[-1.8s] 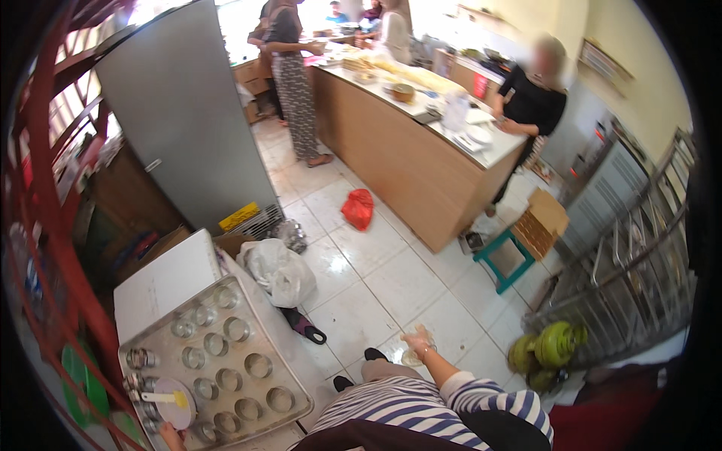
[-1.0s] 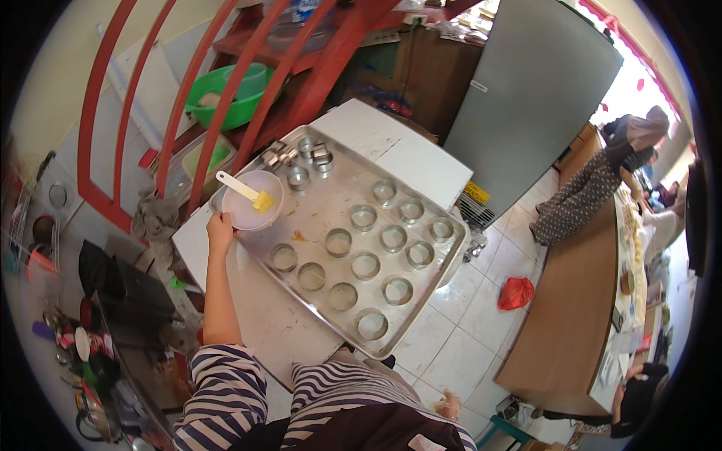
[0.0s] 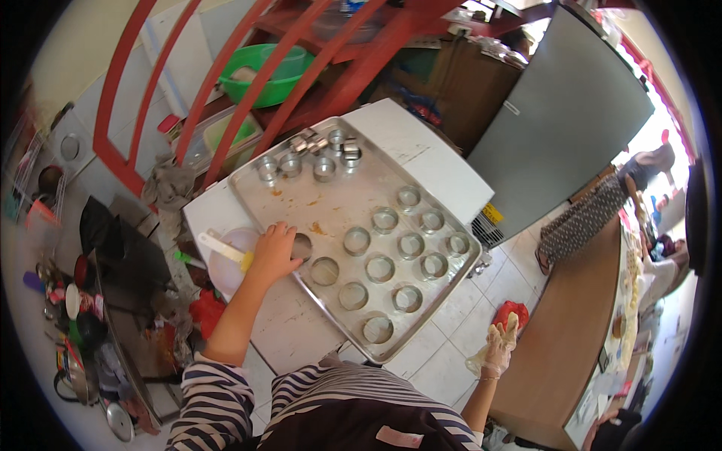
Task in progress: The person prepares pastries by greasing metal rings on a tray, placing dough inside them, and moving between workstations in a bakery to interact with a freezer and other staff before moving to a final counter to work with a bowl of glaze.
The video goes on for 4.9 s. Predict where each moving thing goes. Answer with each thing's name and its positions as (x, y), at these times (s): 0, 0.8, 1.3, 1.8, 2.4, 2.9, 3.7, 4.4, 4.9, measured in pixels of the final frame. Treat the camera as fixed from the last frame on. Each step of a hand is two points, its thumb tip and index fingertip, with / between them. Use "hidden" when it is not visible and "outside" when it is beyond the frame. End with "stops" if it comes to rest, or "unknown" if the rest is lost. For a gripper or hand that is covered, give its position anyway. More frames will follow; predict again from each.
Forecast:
metal pastry ring: (298, 246) (266, 226) (205, 311) (240, 330) (258, 319) (264, 313) (257, 306) (220, 318) (352, 315)
left hand: (297, 258)/(293, 232) (270, 231)/(265, 210) (195, 320)/(197, 304) (252, 341)/(228, 317) (271, 329)/(243, 304) (272, 325)/(233, 286) (263, 315)/(223, 282) (224, 326)/(212, 301) (359, 348)/(343, 289)
right hand: (495, 329)/(517, 318) (493, 363)/(517, 360) (445, 273)/(438, 265) (268, 253)/(261, 249) (269, 270)/(271, 269) (248, 261)/(245, 256) (239, 250)/(235, 250) (261, 256)/(255, 260) (368, 330)/(360, 321)

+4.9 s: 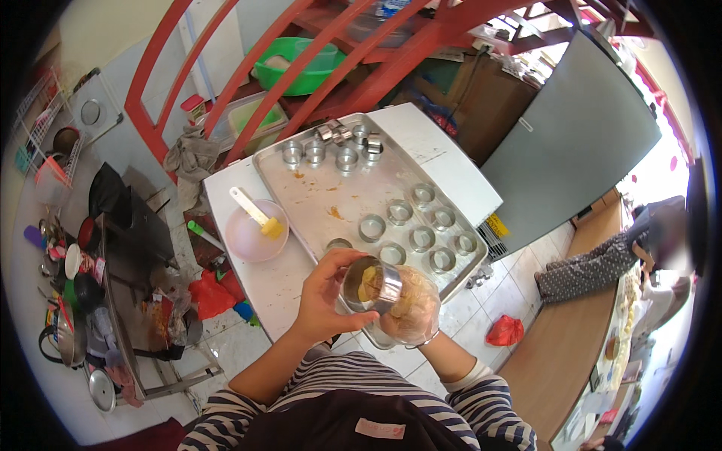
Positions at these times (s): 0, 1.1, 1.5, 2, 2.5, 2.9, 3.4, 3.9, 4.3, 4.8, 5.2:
metal pastry ring: (371, 284) (449, 289) (466, 268) (459, 256) (470, 270) (476, 280) (467, 286) (454, 260) (449, 267) (409, 275) (315, 226)
left hand: (375, 317)/(365, 257) (442, 315)/(452, 259) (464, 301)/(464, 240) (465, 282)/(455, 236) (475, 294)/(465, 242) (482, 306)/(477, 253) (469, 314)/(474, 260) (464, 288)/(454, 240) (462, 288)/(448, 247) (418, 292)/(404, 257) (319, 239)/(315, 212)
right hand: (382, 306)/(376, 294) (456, 315)/(450, 300) (450, 305)/(459, 264) (456, 292)/(463, 251) (475, 254)/(482, 249) (494, 252)/(499, 252) (470, 285)/(475, 252) (448, 270)/(457, 243) (454, 261)/(440, 249) (415, 274)/(418, 263) (444, 282)/(448, 285)

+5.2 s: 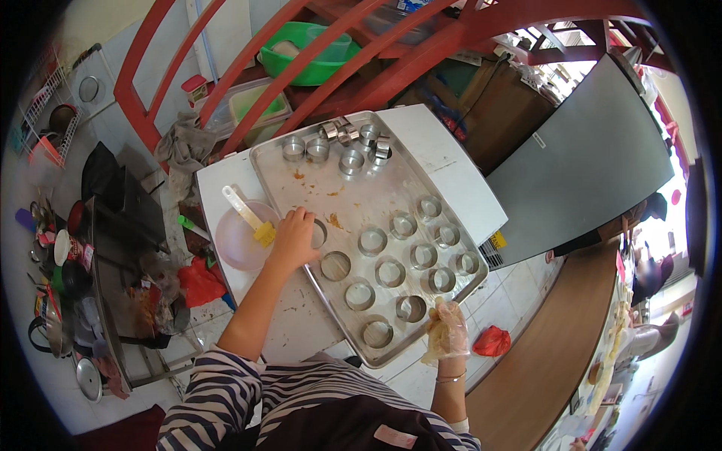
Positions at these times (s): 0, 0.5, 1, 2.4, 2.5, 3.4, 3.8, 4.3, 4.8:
pale pink bowl: (247, 235) (247, 235) (247, 235) hidden hidden outside outside outside outside
yellow pastry brush with white handle: (248, 214) (248, 214) (248, 214) hidden hidden outside outside outside outside
metal pastry ring: (312, 233) (312, 235) (288, 285) hidden hidden hidden hidden hidden hidden
left hand: (316, 248)/(314, 219) (314, 248)/(312, 218) (291, 301)/(288, 270) (325, 285)/(324, 270) (337, 311)/(335, 293) outside outside outside outside
right hand: (442, 306)/(446, 308) (451, 322)/(452, 325) (454, 335)/(459, 340) (437, 438)/(434, 441) outside outside outside stops

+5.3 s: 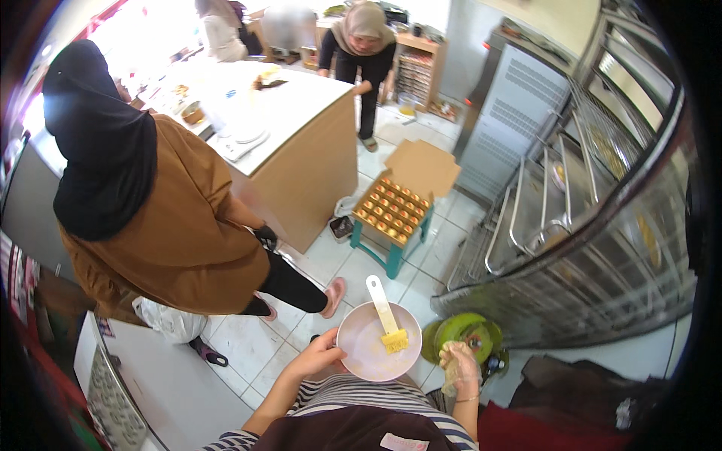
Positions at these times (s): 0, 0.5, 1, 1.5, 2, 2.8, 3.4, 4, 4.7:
pale pink bowl: (379, 341) (332, 333) (275, 348) (268, 346) (260, 339) (257, 298) (277, 250) (300, 221) (297, 225)
yellow pastry brush with white handle: (386, 313) (325, 310) (257, 332) (251, 331) (245, 320) (246, 276) (271, 230) (293, 203) (291, 207)
left hand: (346, 354)/(351, 336) (312, 359)/(310, 343) (273, 379)/(266, 366) (263, 378)/(258, 365) (252, 369)/(251, 356) (242, 327)/(243, 313) (257, 269)/(262, 262) (290, 229)/(287, 229) (293, 229)/(281, 230)
right hand: (453, 347)/(451, 346) (445, 314)/(444, 313) (424, 309)/(425, 317) (417, 314)/(419, 316) (424, 326)/(425, 326) (417, 344)/(418, 347) (425, 318)/(425, 324) (424, 249)/(419, 251) (422, 238)/(414, 238)

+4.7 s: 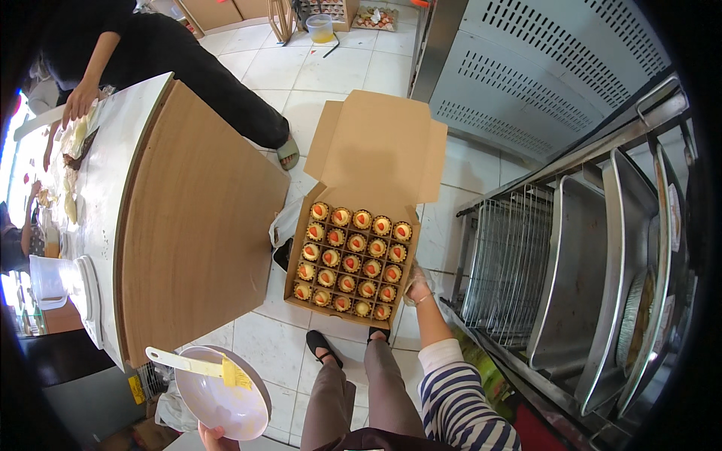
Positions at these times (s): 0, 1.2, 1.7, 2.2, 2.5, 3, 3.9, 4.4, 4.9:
pale pink bowl: (222, 391) (193, 345) (189, 338) (176, 341) (169, 320) (129, 244) (160, 87) (214, 12) outside
yellow pastry brush with white handle: (199, 366) (177, 321) (174, 315) (159, 316) (155, 293) (123, 215) (162, 62) (214, 2) outside
left hand: (221, 429)/(210, 403) (186, 375)/(182, 353) (179, 367)/(180, 349) (166, 373)/(168, 350) (156, 351)/(159, 329) (113, 274)/(120, 252) (126, 122)/(145, 105) (184, 36)/(191, 34) outside
right hand: (410, 256)/(398, 256) (424, 265)/(413, 263) (436, 270)/(426, 267) (432, 316)/(424, 312) (403, 342)/(395, 344) (314, 386)/(311, 390) (323, 145)/(334, 152) outside/(285, 7) outside

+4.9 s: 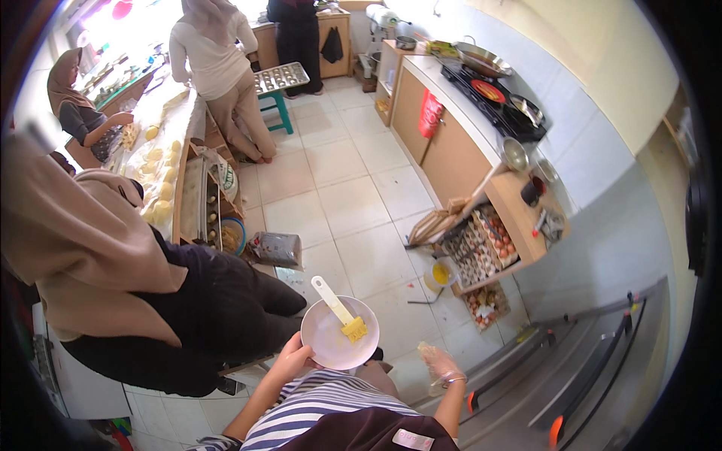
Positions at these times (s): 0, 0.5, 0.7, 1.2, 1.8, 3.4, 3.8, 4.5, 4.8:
pale pink bowl: (340, 331) (323, 227) (316, 169) (303, 123) (285, 87) (266, 73) (259, 77) (247, 96) (247, 101)
yellow pastry brush with white handle: (338, 309) (314, 209) (306, 155) (292, 117) (276, 84) (257, 73) (251, 77) (238, 97) (237, 103)
left hand: (313, 353)/(316, 338) (306, 246)/(304, 237) (303, 185)/(299, 179) (300, 129)/(293, 133) (282, 90)/(277, 95) (264, 74)/(260, 80) (259, 78)/(254, 84) (249, 95)/(244, 102) (249, 101)/(244, 108)
right hand: (421, 354)/(423, 352) (393, 218)/(391, 217) (398, 174)/(397, 176) (367, 99)/(366, 102) (325, 71)/(325, 77) unknown

